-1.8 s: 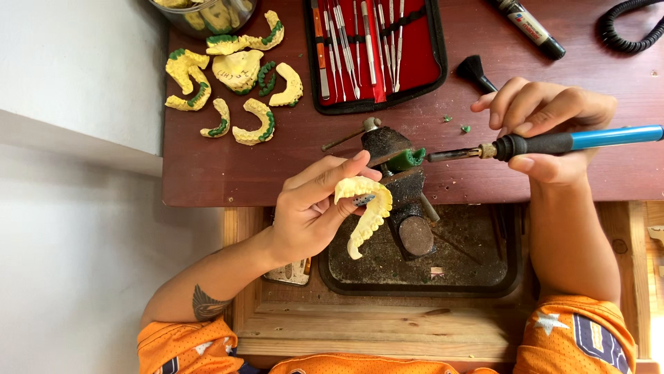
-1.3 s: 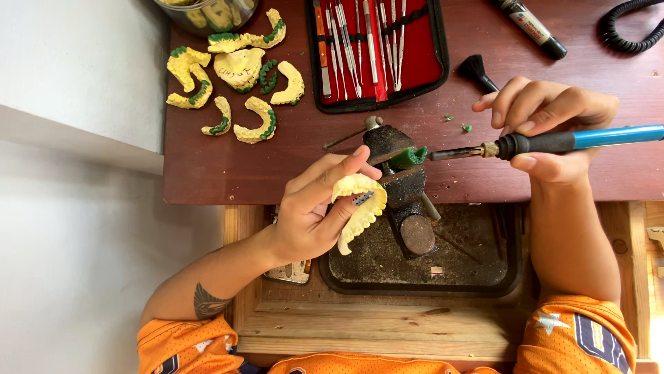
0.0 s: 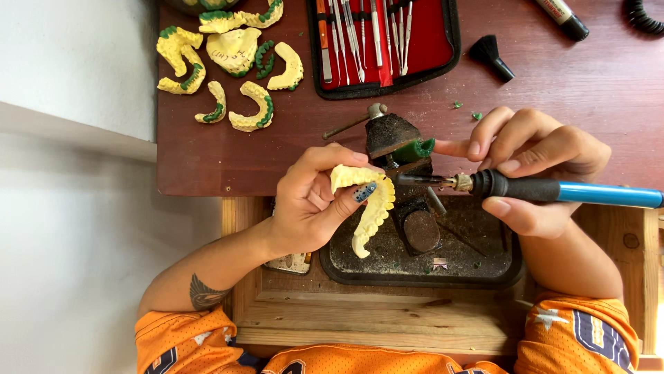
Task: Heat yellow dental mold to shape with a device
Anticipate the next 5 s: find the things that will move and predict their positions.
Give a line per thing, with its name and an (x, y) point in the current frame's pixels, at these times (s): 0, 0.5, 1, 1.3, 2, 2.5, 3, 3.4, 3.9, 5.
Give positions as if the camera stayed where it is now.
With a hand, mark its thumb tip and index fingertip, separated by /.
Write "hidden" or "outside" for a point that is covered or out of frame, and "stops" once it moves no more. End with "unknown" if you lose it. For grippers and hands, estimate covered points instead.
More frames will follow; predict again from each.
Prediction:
yellow dental mold: (379, 199) (380, 202) (381, 204) (376, 206) (371, 210) (371, 210) (373, 210) (384, 200) stops
blue soldering iron: (534, 189) (534, 192) (535, 193) (543, 196) (537, 201) (538, 199) (570, 158) (563, 140) (561, 143) (564, 148)
left hand: (360, 193)/(358, 161) (360, 198)/(361, 165) (360, 199)/(362, 169) (362, 201)/(365, 182) (363, 195)/(372, 193) (363, 197)/(373, 195) (363, 194)/(371, 190) (364, 198)/(364, 163) (367, 201)/(364, 164) (367, 203)/(365, 169)
right hand: (493, 200)/(516, 174) (487, 204)/(513, 175) (487, 203)/(513, 176) (501, 208)/(520, 180) (499, 213)/(518, 187) (501, 212)/(518, 184) (554, 175)/(571, 144) (542, 158)/(555, 127) (536, 157)/(554, 128) (543, 165)/(561, 133)

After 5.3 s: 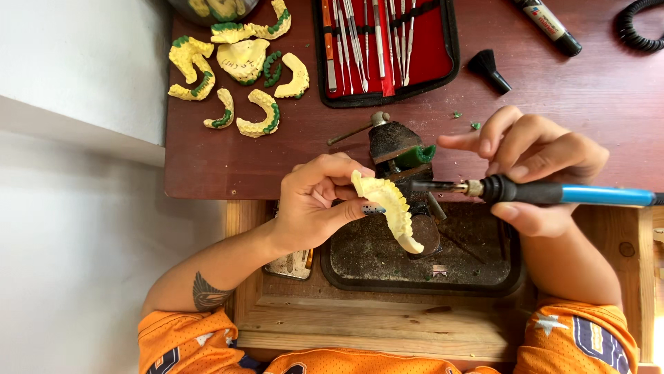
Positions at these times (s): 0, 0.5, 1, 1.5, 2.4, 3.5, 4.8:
blue soldering iron: (539, 192) (526, 198) (525, 197) (528, 197) (526, 197) (527, 197) (549, 177)
right hand: (503, 205)/(523, 178) (487, 210)/(507, 185) (484, 209)/(505, 184) (485, 209)/(507, 184) (484, 209)/(506, 184) (486, 208)/(508, 183) (518, 189)/(541, 162)

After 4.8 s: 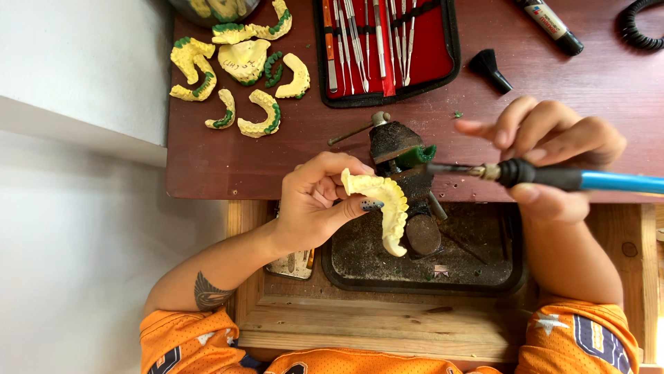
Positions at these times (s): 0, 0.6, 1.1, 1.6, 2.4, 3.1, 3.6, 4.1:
blue soldering iron: (550, 177) (557, 147) (560, 147) (564, 146) (567, 148) (533, 191) stops
right hand: (519, 188)/(542, 161) (536, 160)/(552, 134) (535, 159)/(554, 135) (534, 158)/(552, 136) (536, 160)/(556, 137) (491, 204)/(509, 179) stops

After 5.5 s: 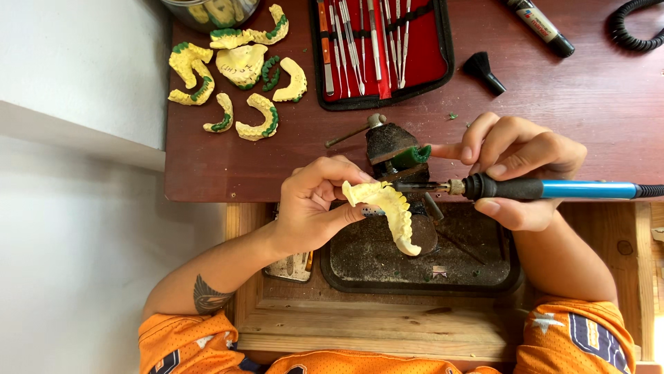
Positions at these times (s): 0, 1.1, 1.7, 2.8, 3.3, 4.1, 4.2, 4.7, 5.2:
blue soldering iron: (523, 189) (552, 176) (552, 147) (551, 147) (552, 146) (528, 190) stops
right hand: (486, 201)/(501, 177) (524, 190)/(540, 160) (523, 159)/(542, 135) (524, 159)/(541, 136) (524, 158)/(541, 136) (491, 203)/(504, 177) stops

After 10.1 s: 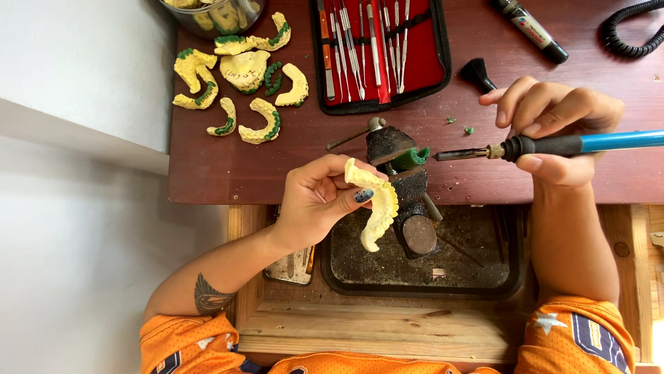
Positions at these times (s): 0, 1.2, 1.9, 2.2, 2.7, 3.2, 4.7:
blue soldering iron: (552, 146) (546, 172) (521, 185) (521, 186) (521, 186) (520, 188) (551, 156)
left hand: (364, 197)/(370, 172) (366, 204)/(370, 178) (363, 210)/(368, 182) (363, 211)/(367, 183) (362, 211)/(368, 183) (361, 211)/(362, 182) (366, 206)/(368, 178)
right hand: (526, 161)/(540, 135) (520, 188)/(531, 160) (487, 198)/(502, 173) (485, 198)/(501, 174) (485, 198)/(502, 174) (485, 201)/(498, 177) (526, 169)/(543, 144)

